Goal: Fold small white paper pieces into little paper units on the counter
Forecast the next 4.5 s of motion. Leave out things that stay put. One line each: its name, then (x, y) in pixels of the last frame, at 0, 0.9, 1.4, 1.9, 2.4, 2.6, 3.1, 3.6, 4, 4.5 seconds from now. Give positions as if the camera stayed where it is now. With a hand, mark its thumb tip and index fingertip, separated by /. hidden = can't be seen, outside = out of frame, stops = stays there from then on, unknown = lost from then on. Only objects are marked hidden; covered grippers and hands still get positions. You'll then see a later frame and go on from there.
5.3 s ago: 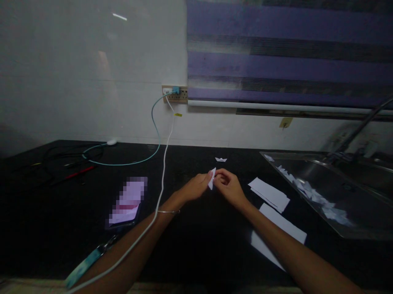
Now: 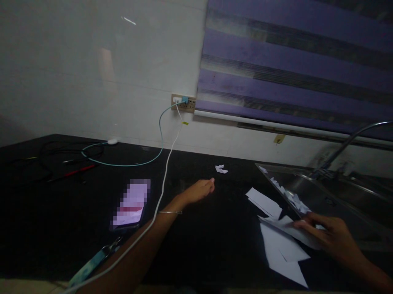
white paper sheet: hidden (220, 192) (216, 176) (215, 187) (212, 180) (211, 180) (213, 180) (212, 193) (213, 192) (215, 186)
left hand: (214, 178)/(212, 193) (222, 185)/(224, 186) (207, 167)/(213, 175) (217, 185)/(215, 191) (216, 180)/(213, 183) (216, 180)/(214, 184) (217, 179)/(214, 183) (215, 180)/(211, 189) (215, 179)/(210, 195) (215, 180)/(206, 198)

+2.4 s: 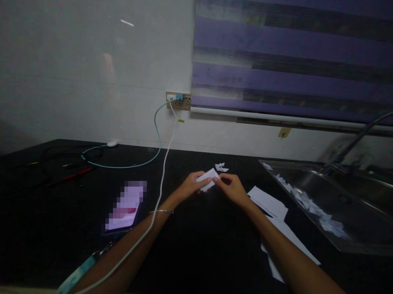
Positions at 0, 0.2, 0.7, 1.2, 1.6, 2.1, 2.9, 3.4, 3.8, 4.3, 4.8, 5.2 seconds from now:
white paper sheet: (208, 180) (208, 179) (209, 180) (209, 193) (210, 193) (212, 186) (212, 179) (211, 183) (212, 187) (210, 184) (210, 183) (210, 186)
left hand: (212, 179)/(210, 182) (212, 180)/(211, 184) (213, 179)/(211, 183) (211, 179)/(208, 189) (211, 179)/(207, 195) (211, 179)/(203, 199) (208, 177)/(207, 174) (205, 170)/(211, 178) (213, 183)/(213, 193) (212, 181)/(210, 189) (210, 180)/(207, 191) (212, 183)/(207, 191)
right hand: (215, 178)/(215, 185) (215, 177)/(217, 187) (217, 175)/(219, 187) (214, 183)/(219, 193) (215, 182)/(219, 191) (217, 177)/(219, 186) (216, 177)/(216, 176) (216, 179)/(212, 176) (211, 188)/(208, 176) (216, 178)/(214, 180) (213, 181)/(215, 182) (212, 182)/(212, 185)

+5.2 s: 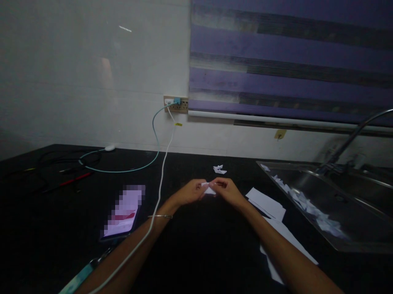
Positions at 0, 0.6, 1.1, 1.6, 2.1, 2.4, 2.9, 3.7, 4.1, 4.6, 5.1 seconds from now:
right hand: (210, 185)/(210, 187) (212, 184)/(212, 186) (212, 184)/(213, 186) (207, 194)/(207, 180) (209, 192)/(205, 179) (213, 184)/(210, 185) (214, 183)/(212, 185) (214, 182)/(212, 183) (214, 183)/(211, 183) (214, 182)/(212, 183) (209, 186)/(211, 175)

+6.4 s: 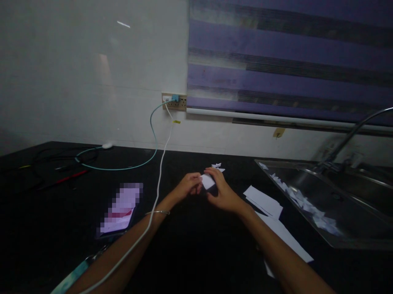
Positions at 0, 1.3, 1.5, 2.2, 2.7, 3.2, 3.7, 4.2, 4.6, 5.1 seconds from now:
left hand: (205, 178)/(201, 186) (207, 178)/(205, 187) (206, 177)/(207, 184) (206, 176)/(206, 186) (205, 177)/(204, 187) (207, 181)/(205, 191) (208, 179)/(204, 187) (209, 181)/(204, 184) (205, 177)/(204, 187) (209, 185)/(202, 199)
right hand: (209, 191)/(205, 172) (208, 185)/(203, 182) (208, 185)/(203, 181) (209, 186)/(202, 183) (211, 178)/(209, 177) (207, 180)/(207, 184) (207, 181)/(203, 178) (205, 183)/(205, 181) (208, 184)/(208, 181) (208, 181)/(212, 174)

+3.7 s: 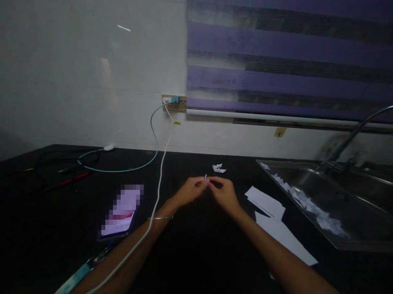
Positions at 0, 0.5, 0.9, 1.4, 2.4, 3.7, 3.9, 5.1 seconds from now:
white paper sheet: (206, 179) (203, 181) (205, 187) (211, 188) (206, 179) (204, 179) (206, 180) (206, 175)
left hand: (208, 180)/(205, 188) (210, 182)/(205, 185) (206, 178)/(205, 188) (210, 186)/(203, 200) (206, 182)/(206, 189) (205, 177)/(203, 190) (206, 179)/(204, 191) (204, 172)/(206, 177)
right hand: (208, 182)/(204, 179) (206, 184)/(206, 182) (209, 185)/(209, 182) (209, 182)/(213, 175) (211, 181)/(210, 180) (210, 178)/(211, 178) (206, 181)/(207, 189) (212, 175)/(211, 175)

